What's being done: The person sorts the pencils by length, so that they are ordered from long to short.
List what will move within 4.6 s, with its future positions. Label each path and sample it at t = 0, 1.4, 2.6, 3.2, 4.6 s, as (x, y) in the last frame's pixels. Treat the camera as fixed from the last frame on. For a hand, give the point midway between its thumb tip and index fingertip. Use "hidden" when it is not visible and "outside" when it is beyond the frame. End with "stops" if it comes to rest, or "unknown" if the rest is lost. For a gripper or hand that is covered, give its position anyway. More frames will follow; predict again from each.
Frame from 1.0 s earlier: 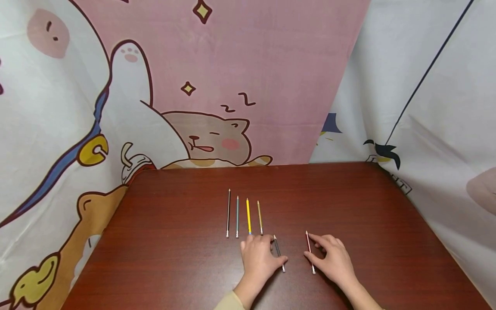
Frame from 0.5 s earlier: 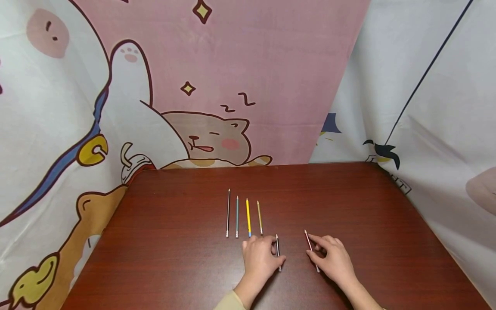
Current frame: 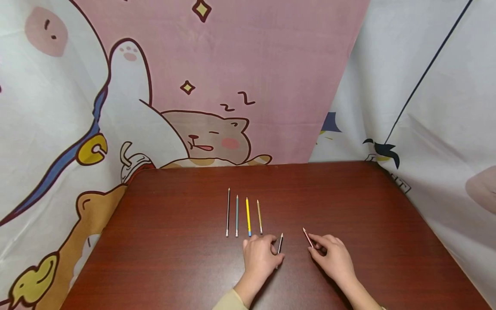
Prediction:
short black pencil: (280, 250) (278, 245) (270, 237) (258, 234) (246, 232)
red pencil: (312, 246) (312, 239) (294, 231) (281, 224) (271, 219)
left hand: (285, 248) (283, 248) (275, 240) (263, 236) (250, 232)
right hand: (315, 243) (318, 240) (299, 229) (286, 221) (276, 214)

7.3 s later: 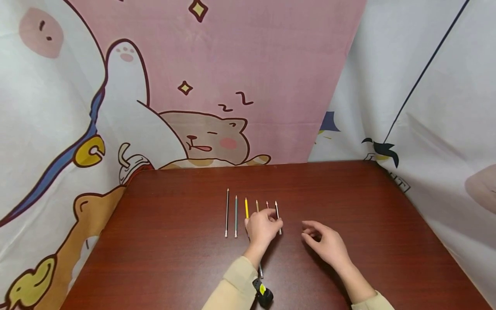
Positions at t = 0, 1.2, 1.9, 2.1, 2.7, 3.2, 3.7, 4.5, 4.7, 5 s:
short green pencil: (261, 270) (261, 270) (261, 270) (261, 270) (261, 270) (261, 270) (261, 270) (261, 270) (261, 263) (266, 260)
left hand: (284, 217) (287, 217) (286, 220) (286, 223) (275, 233) (259, 237) (251, 244) (250, 258) stops
right hand: (308, 230) (309, 231) (299, 239) (296, 241) (286, 248) (277, 252) (270, 257) stops

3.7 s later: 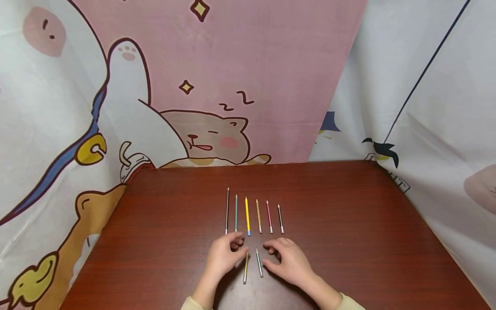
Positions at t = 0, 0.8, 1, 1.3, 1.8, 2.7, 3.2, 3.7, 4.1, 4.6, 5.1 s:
short yellow pencil: (246, 267) (246, 267) (246, 266) (244, 265) (239, 263) (240, 259) (240, 256) (244, 252) (255, 246) (267, 243) (279, 234)
short green pencil: (259, 263) (259, 263) (261, 261) (266, 258) (268, 256) (269, 256) (270, 254) (277, 250) (286, 245) (292, 241) (299, 238)
left hand: (251, 243) (250, 256) (252, 259) (249, 259) (248, 259) (245, 257) (246, 256) (250, 251) (261, 244) (273, 241) (285, 232)
right hand: (270, 255) (265, 259) (265, 258) (268, 257) (270, 256) (274, 256) (276, 255) (281, 252) (291, 246) (298, 242) (304, 239)

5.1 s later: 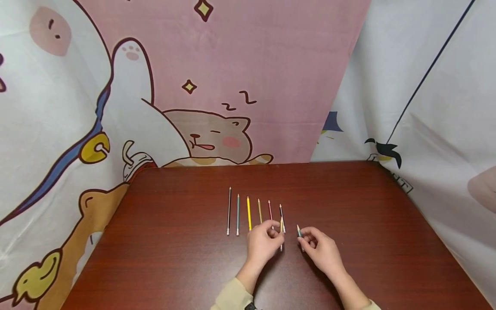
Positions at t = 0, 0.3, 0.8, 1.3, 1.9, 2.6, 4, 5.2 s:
short yellow pencil: (281, 233) (286, 228) (289, 222) (293, 218) stops
short green pencil: (301, 238) (305, 234) (309, 230) (312, 229) (313, 227) (312, 222) (308, 220) (306, 221)
left hand: (287, 232) (292, 226) (294, 220) (300, 217) (301, 218) (301, 218) (304, 230) (301, 249)
right hand: (306, 238) (311, 235) (315, 231) (317, 229) (319, 227) (318, 222) (314, 219) (312, 219)

